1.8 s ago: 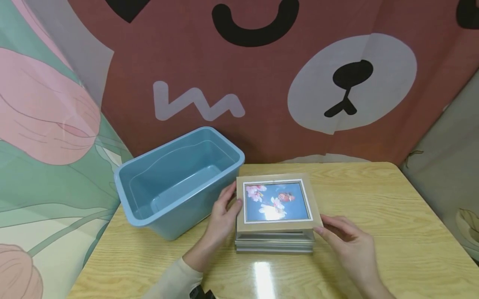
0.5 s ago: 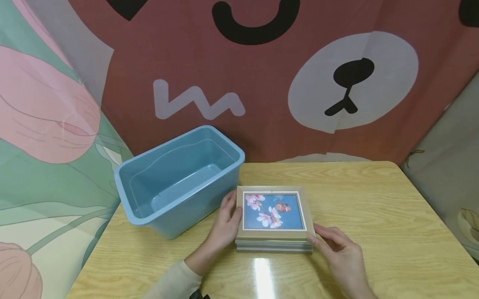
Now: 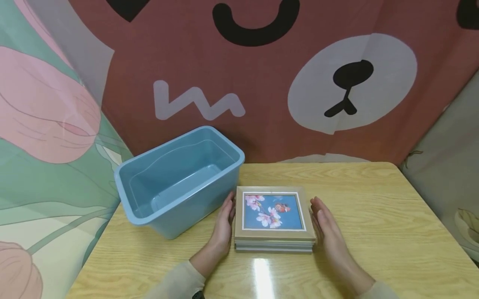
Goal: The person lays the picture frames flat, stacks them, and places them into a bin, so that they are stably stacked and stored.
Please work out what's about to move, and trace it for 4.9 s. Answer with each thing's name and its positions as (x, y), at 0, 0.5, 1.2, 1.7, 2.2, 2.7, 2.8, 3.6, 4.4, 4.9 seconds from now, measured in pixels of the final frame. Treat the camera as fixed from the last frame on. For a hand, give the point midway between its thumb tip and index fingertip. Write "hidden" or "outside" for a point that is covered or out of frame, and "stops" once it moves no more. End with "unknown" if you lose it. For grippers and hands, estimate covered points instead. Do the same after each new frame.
wooden picture frame with blossom print: (273, 212) (273, 212) (274, 213) (273, 213) (274, 211) (277, 207) (278, 206) (282, 185) (273, 154) (264, 150)
stack of white and grey picture frames: (274, 244) (274, 244) (274, 246) (273, 247) (274, 245) (276, 244) (278, 243) (282, 227) (275, 198) (267, 192)
left hand: (234, 196) (237, 197) (238, 200) (237, 198) (237, 195) (236, 188) (237, 187) (235, 168) (221, 138) (212, 133)
right hand: (320, 204) (312, 199) (311, 201) (310, 200) (313, 198) (318, 193) (320, 192) (328, 172) (323, 135) (312, 127)

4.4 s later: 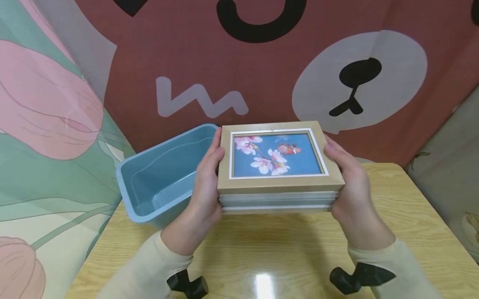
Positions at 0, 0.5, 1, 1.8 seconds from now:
wooden picture frame with blossom print: (277, 154) (268, 150) (251, 145) (201, 137)
stack of white and grey picture frames: (278, 201) (270, 196) (254, 189) (209, 175)
left hand: (224, 137) (215, 132) (202, 131) (158, 133)
right hand: (328, 135) (317, 127) (296, 122) (238, 111)

